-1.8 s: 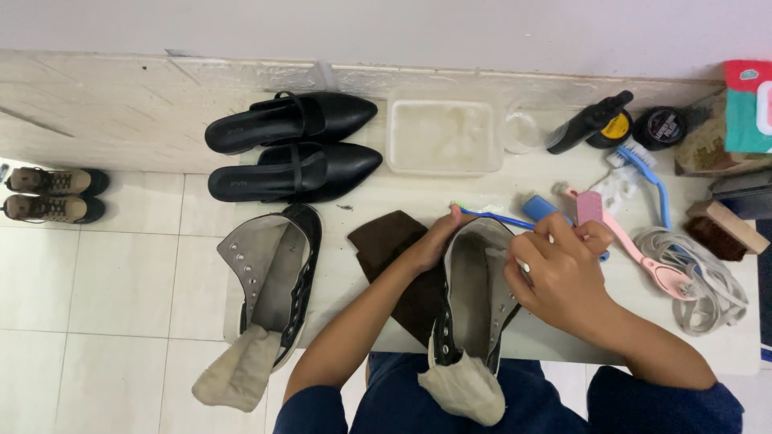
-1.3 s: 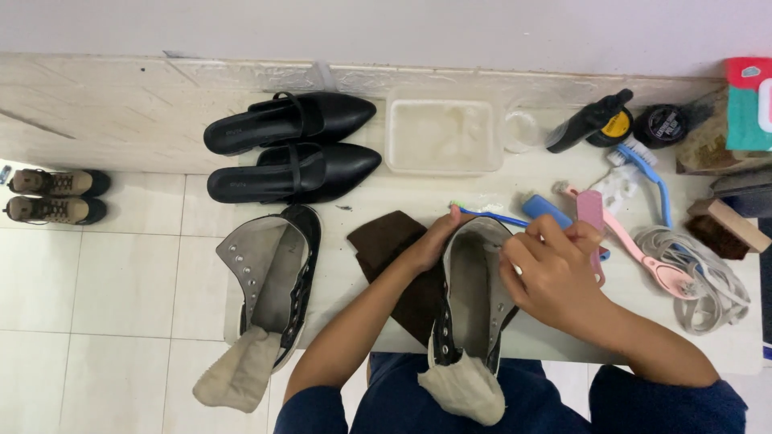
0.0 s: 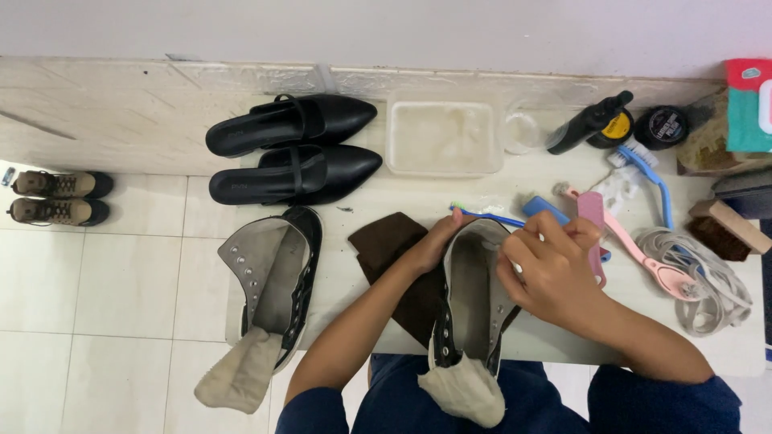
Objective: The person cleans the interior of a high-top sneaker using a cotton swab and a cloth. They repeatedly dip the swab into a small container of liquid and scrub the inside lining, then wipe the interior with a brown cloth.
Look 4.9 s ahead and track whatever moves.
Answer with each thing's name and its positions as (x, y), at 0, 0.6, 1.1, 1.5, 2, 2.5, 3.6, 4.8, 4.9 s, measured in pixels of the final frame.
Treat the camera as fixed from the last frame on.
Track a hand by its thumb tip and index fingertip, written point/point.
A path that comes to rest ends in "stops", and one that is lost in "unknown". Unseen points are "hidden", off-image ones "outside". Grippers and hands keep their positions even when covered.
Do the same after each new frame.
small white toothbrush: (511, 262) (513, 257) (512, 254) (516, 252) (523, 258) (521, 256) (576, 149) (498, 256) (497, 258)
right hand: (502, 244)/(516, 264) (501, 240)/(514, 256) (505, 242)/(514, 255) (508, 241)/(510, 252) (529, 246)/(533, 267) (517, 245)/(524, 259) (582, 137)/(581, 153) (505, 244)/(502, 264) (507, 246)/(498, 265)

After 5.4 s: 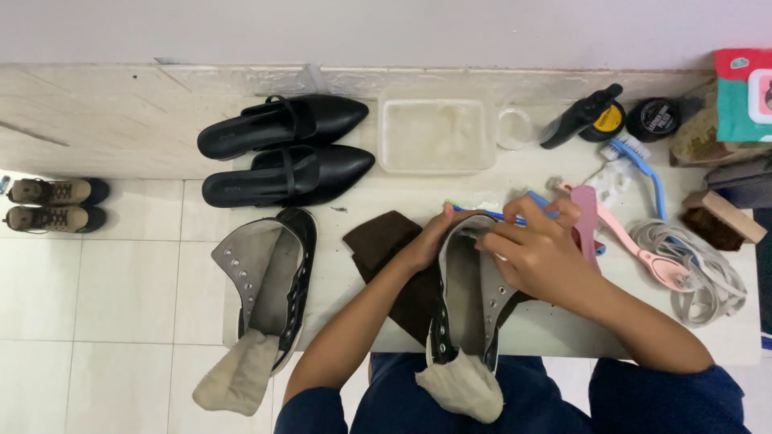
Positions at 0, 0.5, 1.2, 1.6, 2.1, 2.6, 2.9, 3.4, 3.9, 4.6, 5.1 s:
black high-top sneaker with grey lining: (466, 309) (475, 313) (483, 300) (485, 309) (480, 313) (478, 310) stops
small white toothbrush: (490, 250) (647, 298) (698, 334) (695, 283) (535, 131) (602, 164) (521, 278) (499, 252) (488, 245) (507, 251) (504, 244)
left hand: (455, 202)/(498, 211) (444, 205)/(503, 233) (443, 195)/(495, 219) (447, 210)/(491, 221) (450, 211)/(488, 221) (454, 205)/(493, 220) (457, 201)/(498, 222) (458, 199)/(503, 218) (450, 204)/(502, 212) (445, 199)/(498, 199) (443, 201)/(499, 200)
right hand: (492, 234)/(496, 256) (647, 311)/(619, 292) (680, 334)/(684, 325) (671, 277)/(668, 263) (524, 120)/(521, 115) (595, 171)/(570, 143) (507, 270)/(496, 267) (489, 240)/(499, 245) (489, 227)/(481, 240) (502, 236)/(506, 246) (492, 228)/(500, 236)

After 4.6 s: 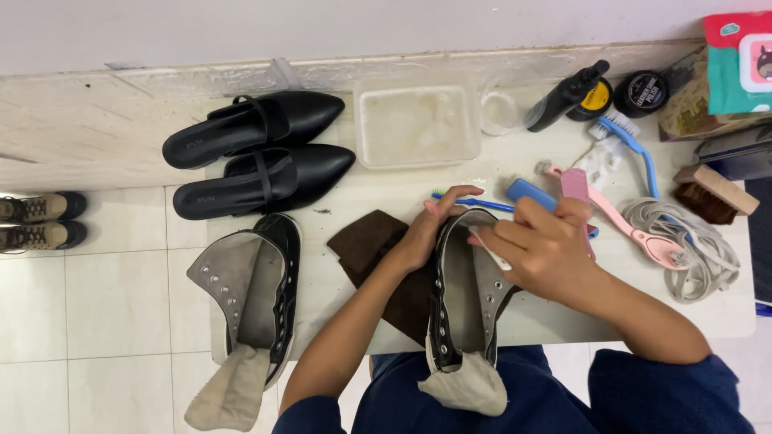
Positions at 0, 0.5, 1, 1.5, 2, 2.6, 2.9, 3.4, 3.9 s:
small white toothbrush: (490, 250) (487, 243) (495, 259) (487, 243) (484, 241) (497, 240) (506, 254) (498, 252) (495, 245)
left hand: (424, 197)/(480, 191) (422, 201)/(481, 193) (427, 185)/(461, 216) (437, 185)/(465, 217) (440, 186)/(462, 220) (440, 187)/(461, 220) (437, 187)/(466, 216) (450, 188)/(467, 217) (450, 187)/(467, 216)
right hand: (483, 235)/(489, 244) (473, 227)/(482, 235) (495, 235)/(492, 251) (486, 229)/(487, 240) (470, 228)/(479, 233) (493, 222)/(494, 234) (495, 232)/(506, 235) (494, 232)/(506, 251) (487, 226)/(500, 242)

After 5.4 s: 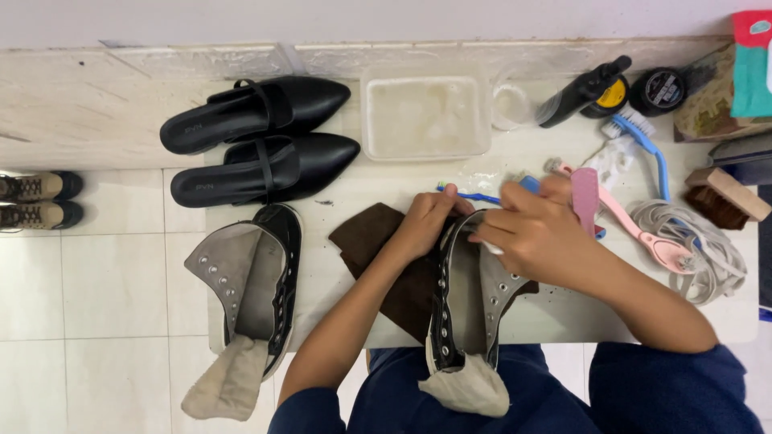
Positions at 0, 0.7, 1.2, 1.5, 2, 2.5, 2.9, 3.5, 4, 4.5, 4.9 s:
small white toothbrush: (487, 241) (498, 247) (572, 241) (540, 130) (582, 129) (498, 260) (511, 252) (484, 271) (494, 280) (520, 273) (508, 262)
left hand: (452, 184)/(473, 214) (451, 184)/(471, 215) (442, 189)/(469, 199) (448, 196)/(463, 224) (433, 207)/(461, 218) (429, 198)/(458, 226) (432, 205)/(453, 228) (432, 201)/(451, 230) (429, 203)/(448, 233) (430, 203)/(450, 232) (430, 206)/(449, 225)
right hand: (479, 230)/(497, 246) (491, 229)/(508, 245) (544, 223)/(528, 237) (569, 98)/(556, 137) (564, 94)/(592, 130) (483, 240)/(497, 252) (504, 223)/(515, 245) (471, 244)/(485, 255) (481, 265)/(492, 273) (503, 253)/(514, 263) (491, 249)/(496, 252)

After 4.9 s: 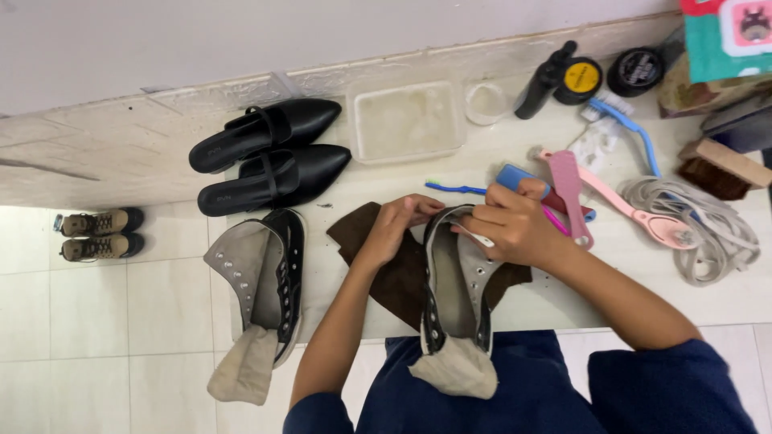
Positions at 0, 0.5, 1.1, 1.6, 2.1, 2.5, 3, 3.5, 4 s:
black high-top sneaker with grey lining: (457, 297) (445, 285) (455, 306) (451, 280) (452, 284) (451, 286) stops
small white toothbrush: (474, 235) (477, 246) (489, 244) (469, 246) (463, 236) (462, 243) (462, 240) stops
left hand: (409, 195)/(434, 215) (404, 205)/(430, 212) (454, 295)/(452, 199) (440, 231)/(444, 202) (437, 231)/(445, 212) (438, 232)/(443, 212) (433, 232)/(446, 210) (434, 234)/(447, 204) (435, 236)/(447, 203)
right hand: (456, 224)/(463, 227) (460, 246)/(476, 244) (467, 247)/(483, 246) (452, 243)/(471, 242) (446, 236)/(464, 235) (444, 240)/(464, 241) (441, 237)/(465, 237) (447, 230)/(465, 233) (451, 228)/(464, 233)

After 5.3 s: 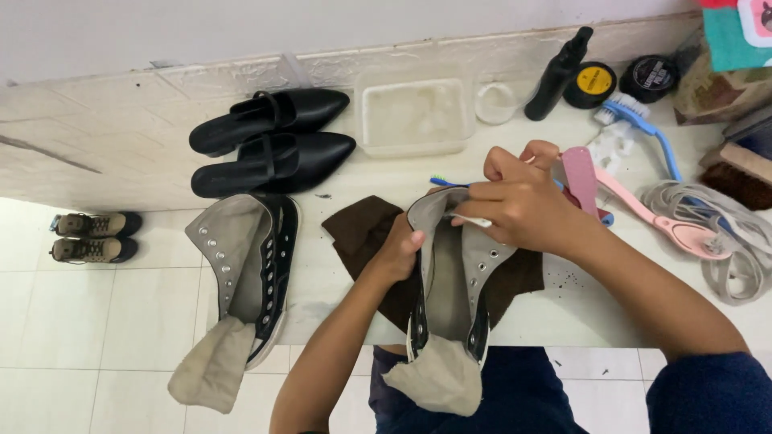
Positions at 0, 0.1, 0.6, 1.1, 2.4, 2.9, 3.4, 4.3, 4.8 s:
black high-top sneaker with grey lining: (449, 295) (449, 294) (456, 298) (438, 294) (452, 305) (453, 301) (409, 275) (443, 305) (450, 299)
small white toothbrush: (470, 218) (474, 217) (473, 228) (479, 214) (511, 214) (483, 231) (505, 217) (587, 172) (557, 87)
left hand: (424, 224)/(453, 193) (427, 226)/(452, 199) (447, 250)/(453, 192) (437, 235)/(446, 219) (398, 364)/(386, 300) (472, 374)/(417, 355) (423, 341)/(319, 312) (373, 380)/(352, 329) (464, 413)/(413, 368)
right hand: (453, 206)/(471, 216) (456, 211)/(480, 214) (462, 205)/(483, 222) (462, 199)/(478, 211) (487, 214)/(501, 220) (462, 220)/(471, 227) (486, 220)/(488, 221) (577, 164)/(573, 173) (548, 87)/(553, 88)

